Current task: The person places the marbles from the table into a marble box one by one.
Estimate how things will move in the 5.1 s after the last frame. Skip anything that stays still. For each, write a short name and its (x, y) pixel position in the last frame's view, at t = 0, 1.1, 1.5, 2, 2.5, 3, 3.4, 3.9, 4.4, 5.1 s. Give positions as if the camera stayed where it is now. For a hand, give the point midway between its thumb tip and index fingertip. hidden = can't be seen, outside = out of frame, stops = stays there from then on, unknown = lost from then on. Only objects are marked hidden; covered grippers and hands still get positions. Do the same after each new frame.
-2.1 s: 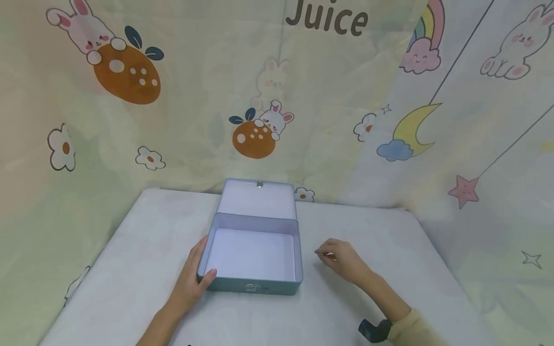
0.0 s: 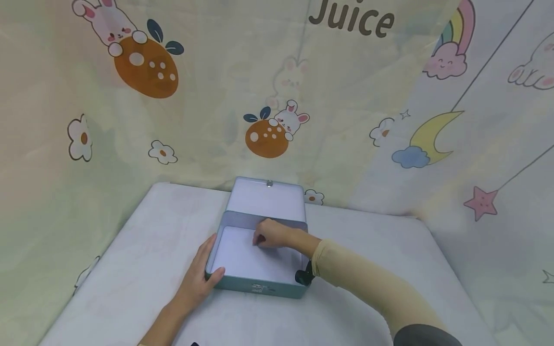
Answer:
green glass marble: (255, 245) (277, 267) (277, 267) (277, 267) hidden hidden hidden hidden hidden hidden
clear glass marble: hidden hidden (343, 268) (342, 268) (340, 268) (337, 263) (319, 245) (275, 236) (256, 240) (251, 246)
right hand: (257, 246) (341, 255) (346, 268) (345, 272) (343, 276) (341, 268) (322, 250) (278, 240) (259, 243) (254, 249)

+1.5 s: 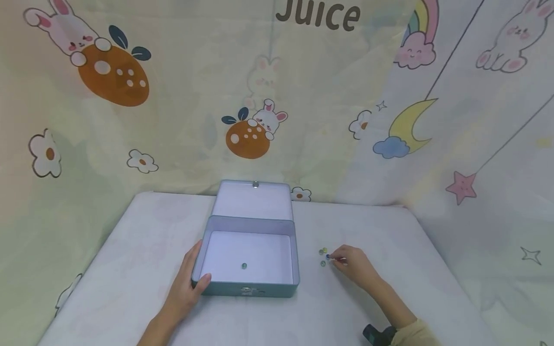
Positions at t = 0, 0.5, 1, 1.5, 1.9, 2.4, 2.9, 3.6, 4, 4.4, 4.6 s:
clear glass marble: (331, 263) (330, 263) (328, 264) (325, 259) (304, 242) (260, 236) (241, 242) (237, 249) stops
right hand: (334, 263) (333, 267) (332, 271) (329, 263) (307, 247) (263, 240) (245, 244) (241, 251) (239, 249) (269, 237) (305, 234)

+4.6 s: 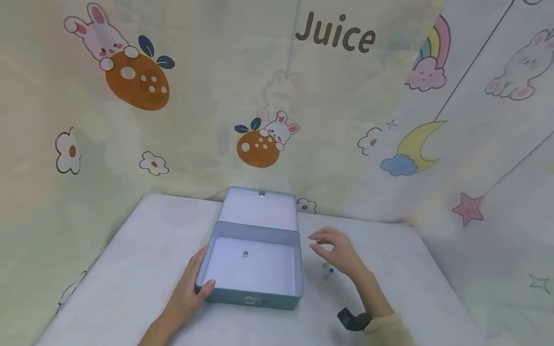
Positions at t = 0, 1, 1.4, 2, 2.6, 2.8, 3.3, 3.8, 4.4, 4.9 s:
dark blue marble: (331, 271) (331, 271) (331, 270) (331, 270) (333, 272) (332, 272) (313, 252) (277, 251) (255, 253) (255, 253)
right hand: (310, 244) (334, 269) (333, 271) (333, 272) (333, 272) (332, 271) (312, 255) (277, 253) (257, 258) (256, 256)

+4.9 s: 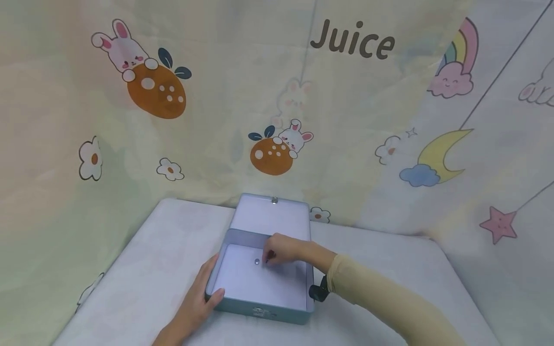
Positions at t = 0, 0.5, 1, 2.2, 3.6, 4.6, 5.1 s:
dark blue marble: (265, 264) (262, 269) (255, 298) stops
yellow marble: (341, 276) (341, 276) (341, 276) (341, 275) (303, 251) (259, 251) (252, 257)
right hand: (267, 265) (263, 272) (291, 254) (343, 280) (305, 257) (263, 255) (257, 262)

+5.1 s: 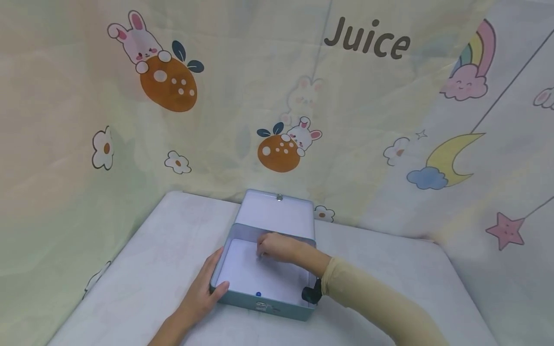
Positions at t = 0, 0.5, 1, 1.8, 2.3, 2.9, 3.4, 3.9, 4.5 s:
yellow marble: (258, 253) (255, 259) (254, 266) (258, 287) (258, 287) hidden hidden hidden hidden
green glass marble: (343, 278) (343, 278) (343, 278) (343, 278) (341, 275) (339, 275) (338, 274) (334, 262) (305, 244)
right hand: (262, 258) (258, 262) (256, 266) (337, 264) (343, 278) (342, 278) (341, 277) (337, 268) (306, 250)

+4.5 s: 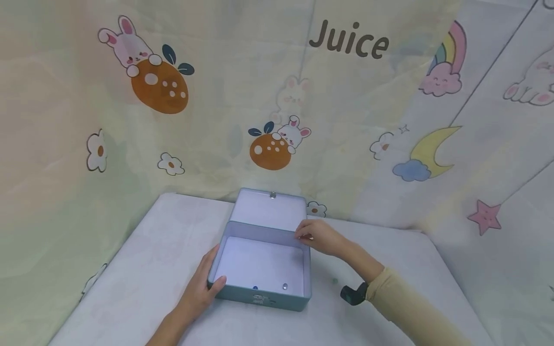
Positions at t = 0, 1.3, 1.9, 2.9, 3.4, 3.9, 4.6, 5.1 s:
green glass marble: (298, 237) (254, 254) (252, 260) stops
teal glass marble: (335, 281) (335, 281) (335, 281) (335, 281) (334, 279) (334, 281) (313, 251) (277, 237)
right hand: (299, 243) (256, 257) (254, 261) (336, 277) (335, 282) (335, 283) (313, 257) (279, 242)

